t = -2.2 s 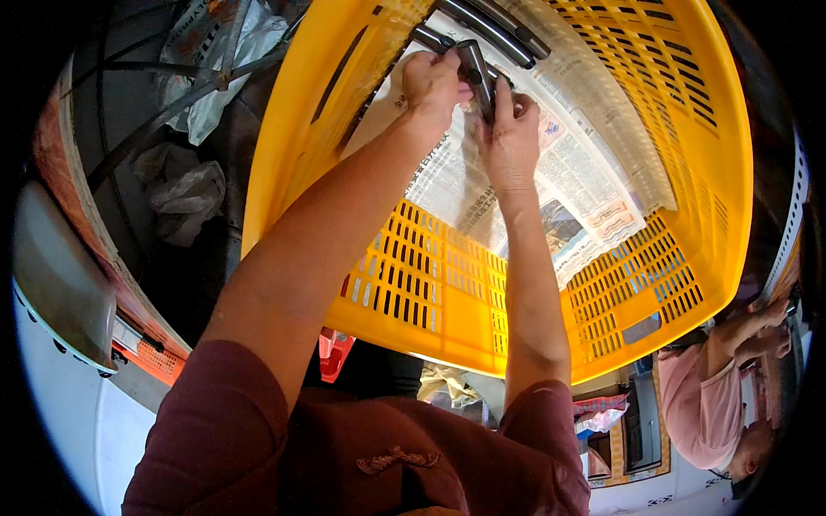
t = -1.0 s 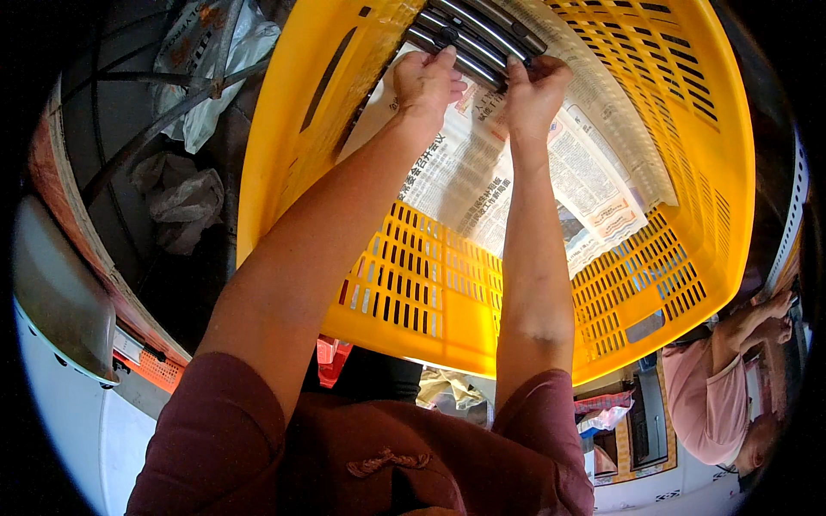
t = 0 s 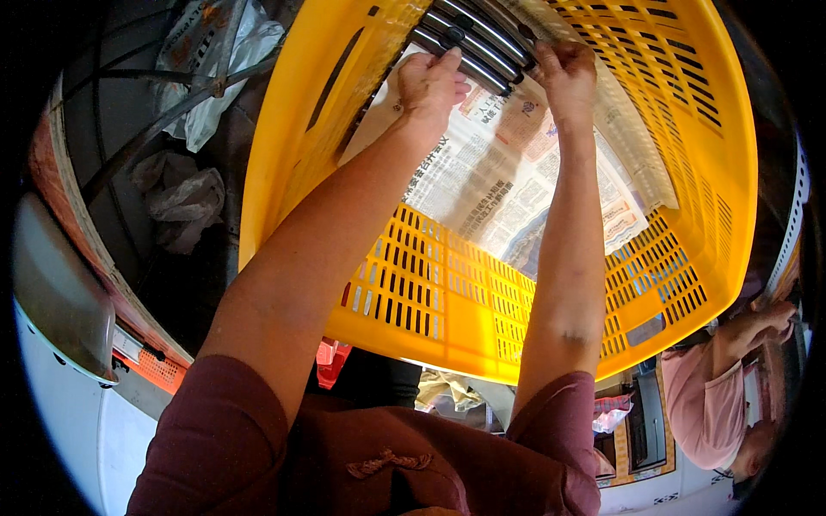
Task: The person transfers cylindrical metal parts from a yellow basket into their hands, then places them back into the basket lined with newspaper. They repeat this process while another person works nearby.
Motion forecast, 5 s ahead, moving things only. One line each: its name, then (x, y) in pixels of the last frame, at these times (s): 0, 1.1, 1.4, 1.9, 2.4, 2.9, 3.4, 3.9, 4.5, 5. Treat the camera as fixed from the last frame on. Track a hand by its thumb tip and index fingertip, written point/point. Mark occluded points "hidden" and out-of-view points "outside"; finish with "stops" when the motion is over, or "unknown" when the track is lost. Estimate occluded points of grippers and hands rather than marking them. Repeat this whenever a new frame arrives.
dark metal cylinder: (511, 21) (538, 78) (482, 2) (501, 10) (506, 8) (501, 6) (515, 5) stops
dark metal cylinder: (462, 61) (465, 61) (463, 61) (462, 61) (468, 55) (477, 47) stops
left hand: (460, 52)/(448, 61) (461, 50)/(454, 63) (462, 50)/(455, 62) (461, 49)/(458, 65) (466, 43)/(464, 55) (454, 73)/(450, 81) (397, 295)/(398, 267) (313, 325)/(313, 314) (264, 379)/(259, 369) (254, 377)/(252, 369)
right hand: (535, 43)/(551, 48) (553, 25)/(544, 18) outside (526, 33)/(521, 9) (530, 28)/(527, 6) (527, 37)/(526, 9) (485, 55)/(514, 16) (483, 63)/(509, 24) (475, 223)/(492, 196) (543, 49)/(548, 56)

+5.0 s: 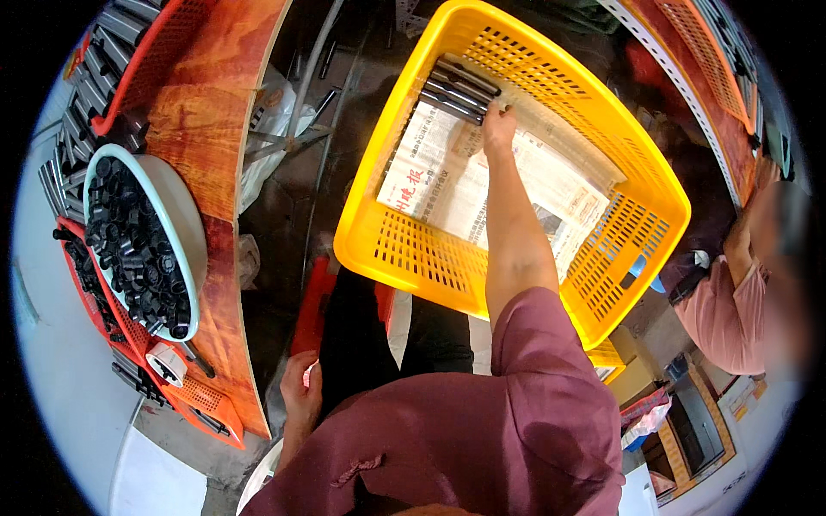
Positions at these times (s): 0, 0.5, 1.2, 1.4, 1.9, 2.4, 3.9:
left hand: (315, 365)/(314, 358) (302, 358)/(302, 353) (292, 353)/(292, 347) (294, 351)/(294, 346) (299, 293)/(306, 289) (312, 299)/(313, 294) (353, 387)/(355, 389)
right hand: (491, 100)/(497, 104) (498, 85)/(501, 101) (499, 83)/(502, 90) (500, 85)/(502, 92) (537, 209)/(545, 204) (573, 354)/(579, 350) (536, 336)/(536, 333)

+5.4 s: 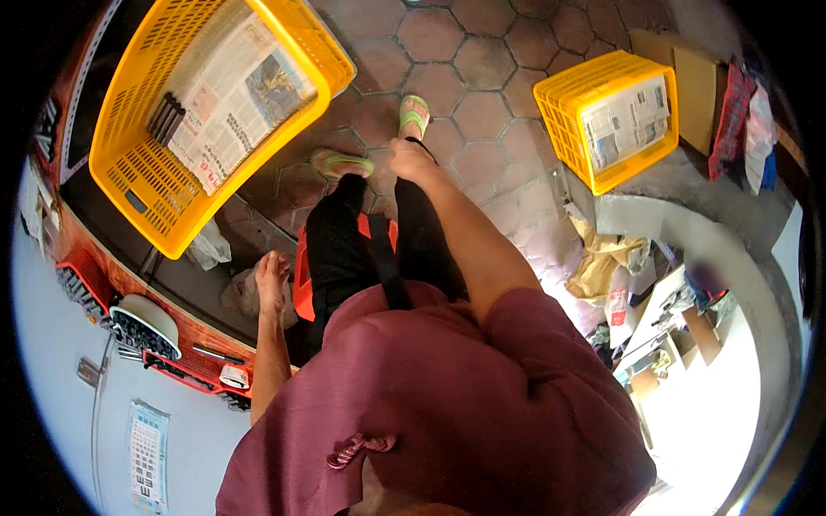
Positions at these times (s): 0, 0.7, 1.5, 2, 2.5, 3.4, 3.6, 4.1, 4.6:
yellow plastic basket lined with newspaper: (217, 114) (255, 129) (259, 129) (246, 131) (241, 123) (249, 151) (249, 154) (281, 132) (408, 124)
grey plastic crate: hidden hidden (314, 22) (315, 43) (318, 51) (328, 69) (328, 72) (356, 42) hidden
left hand: (273, 253)/(282, 253) (308, 142)/(316, 134) (298, 117)/(305, 102) (294, 120)/(301, 111) (294, 126)/(303, 117) (293, 151)/(298, 136) (312, 131)/(308, 128) (335, 148)/(327, 147) (415, 190)/(415, 187)
right hand: (393, 157)/(396, 153) (343, 49)/(344, 49) (320, 33)/(319, 45) (317, 38)/(314, 46) (321, 46)/(325, 57) (316, 21)/(305, 38) (306, 26)/(296, 43) (361, 40)/(345, 56) (482, 83)/(464, 93)

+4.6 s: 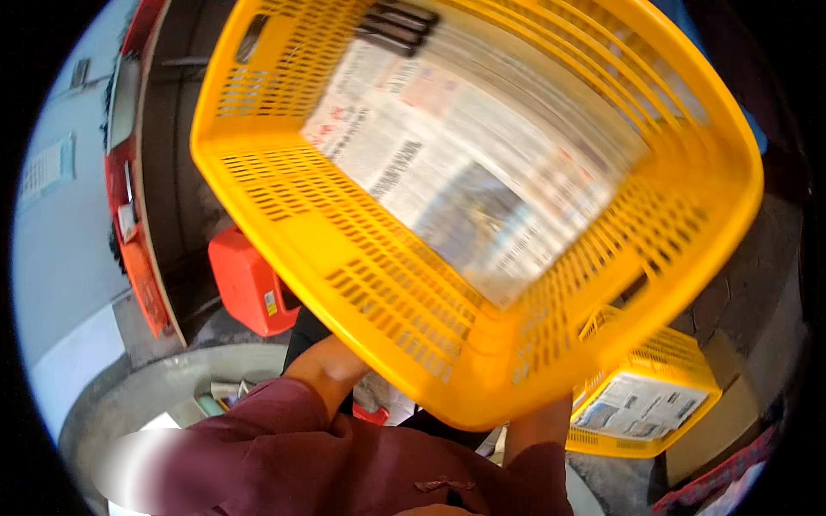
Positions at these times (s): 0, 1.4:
yellow plastic basket lined with newspaper: (471, 187) (238, 38)
left hand: (410, 260)/(414, 258) (179, 136)/(187, 134)
right hand: (589, 230)/(559, 221) (219, 92)/(227, 91)

